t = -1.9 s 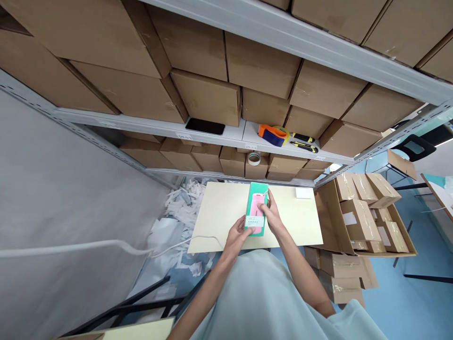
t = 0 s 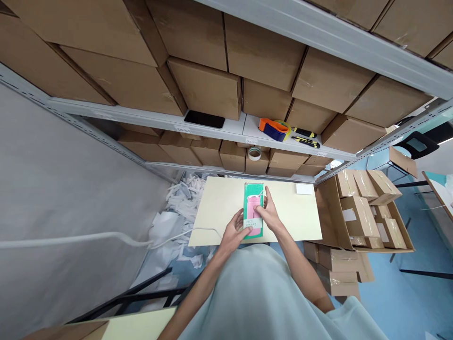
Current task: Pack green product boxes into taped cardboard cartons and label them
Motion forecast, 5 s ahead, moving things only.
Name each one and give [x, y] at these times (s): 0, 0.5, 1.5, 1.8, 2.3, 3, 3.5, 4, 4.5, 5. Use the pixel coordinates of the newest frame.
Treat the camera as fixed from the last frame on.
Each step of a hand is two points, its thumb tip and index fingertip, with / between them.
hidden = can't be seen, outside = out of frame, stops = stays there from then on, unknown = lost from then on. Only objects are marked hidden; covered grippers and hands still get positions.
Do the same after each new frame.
stack of green product boxes: [253, 210] [251, 204] [252, 204] [255, 207] [248, 206] [249, 215] [252, 198] [236, 209] [215, 195] [212, 193]
left hand: [251, 225]/[245, 208] [251, 222]/[235, 202] [254, 222]/[237, 205] [241, 214]/[247, 217] [235, 206]/[245, 207] [231, 199]/[242, 202] [236, 210]/[232, 197] [225, 210]/[223, 196] [203, 207]/[202, 205] [203, 206]/[201, 206]
right hand: [254, 206]/[263, 184] [249, 204]/[270, 185] [252, 204]/[271, 185] [259, 204]/[271, 183] [246, 227]/[250, 206] [249, 234]/[253, 223] [261, 190]/[263, 193] [245, 205]/[244, 212] [217, 187]/[226, 179] [210, 188]/[220, 182]

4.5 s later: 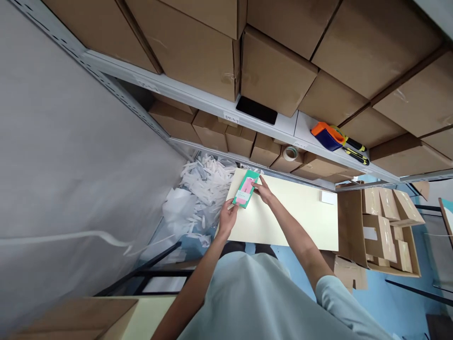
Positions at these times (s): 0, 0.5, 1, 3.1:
left hand: [238, 203]/[235, 199] [237, 201]/[233, 199] [198, 245]/[198, 245] unknown
right hand: [251, 183]/[257, 175] [243, 182]/[252, 176] [238, 238]/[239, 216] unknown

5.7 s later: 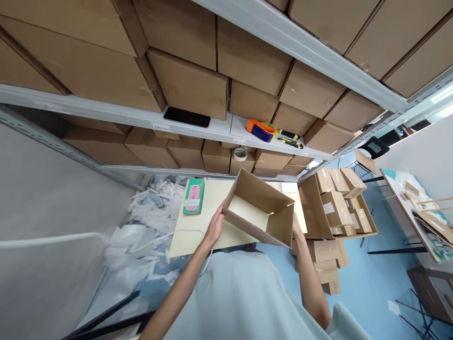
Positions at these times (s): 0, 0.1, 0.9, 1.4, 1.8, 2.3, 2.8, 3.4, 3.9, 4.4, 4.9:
brown cardboard carton: [259, 210] [257, 209] [254, 201] [255, 205] [253, 201] [254, 201] [255, 201] [254, 204] [255, 201] stops
left hand: [224, 211]/[225, 202] [221, 206]/[223, 201] [231, 204]/[231, 198] [251, 229]/[242, 208] [246, 202]/[232, 177] [234, 201]/[234, 198] [231, 197]/[229, 195] [233, 198]/[230, 194] [232, 196]/[233, 193] [238, 187]/[244, 185] [250, 158]/[258, 156]
right hand: [285, 211]/[285, 215] [286, 209]/[285, 213] [290, 207]/[286, 202] [275, 228]/[272, 208] [269, 201]/[286, 180] [281, 202]/[283, 194] [284, 191]/[284, 195] [283, 196]/[280, 198] [281, 195]/[280, 194] [278, 192]/[276, 192] [267, 159]/[266, 155]

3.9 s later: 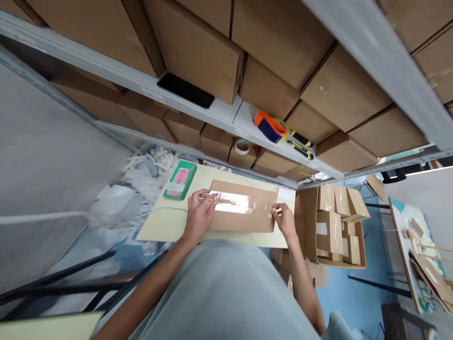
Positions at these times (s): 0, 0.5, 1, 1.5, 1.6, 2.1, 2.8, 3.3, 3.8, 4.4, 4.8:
orange and blue tape dispenser: [270, 127] [270, 127] [270, 127] [264, 124] [264, 124] [259, 157] [250, 202] [233, 227] [234, 240] [246, 247] [265, 206]
left hand: [215, 200]/[218, 195] [223, 193]/[232, 190] [245, 164]/[255, 164] [261, 143]/[271, 140] [260, 145]/[269, 143] [243, 183]/[246, 179] [228, 233]/[231, 225] [178, 242]/[191, 227] [185, 247]/[190, 254] [170, 233]/[177, 236] [186, 208]/[192, 213]
right hand: [273, 210]/[272, 208] [271, 207]/[268, 205] [267, 167]/[268, 162] [265, 136]/[269, 130] [262, 135]/[268, 130] [255, 173]/[255, 168] [229, 227]/[232, 215] [219, 256]/[227, 240] [228, 270]/[239, 257] [235, 269]/[255, 263] [254, 219]/[269, 217]

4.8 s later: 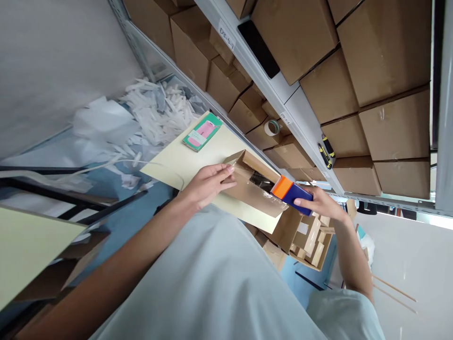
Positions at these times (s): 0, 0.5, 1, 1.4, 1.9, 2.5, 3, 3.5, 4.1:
orange and blue tape dispenser: [292, 195] [272, 185] [267, 185] [270, 188] [281, 194] [311, 216] [321, 221] [308, 214] [295, 210]
left hand: [239, 168]/[232, 173] [231, 162]/[226, 166] [231, 162]/[224, 167] [232, 165]/[228, 163] [241, 167]/[236, 164] [240, 167]/[235, 165] [241, 168]/[236, 165] stops
right hand: [294, 202]/[299, 205] [273, 193]/[279, 196] [266, 191]/[274, 196] [267, 190]/[273, 197] [268, 195]/[274, 202] [305, 218]/[304, 222] [318, 224]/[318, 229] [297, 216]/[305, 220] [287, 211]/[289, 211]

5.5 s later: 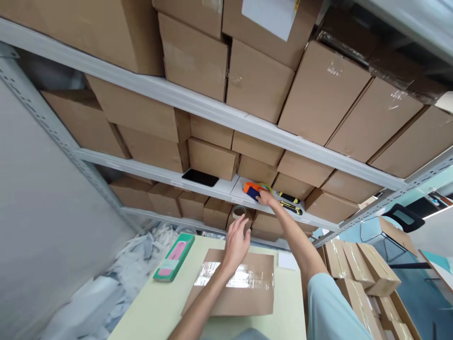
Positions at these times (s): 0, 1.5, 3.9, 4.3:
brown cardboard carton: [234, 283] [243, 280] [234, 266] [229, 273]
left hand: [247, 228]/[251, 219] [213, 259]/[221, 263] [200, 274]/[195, 271] [198, 285]/[189, 277]
right hand: [256, 197]/[256, 193] [285, 265]/[265, 276] unknown

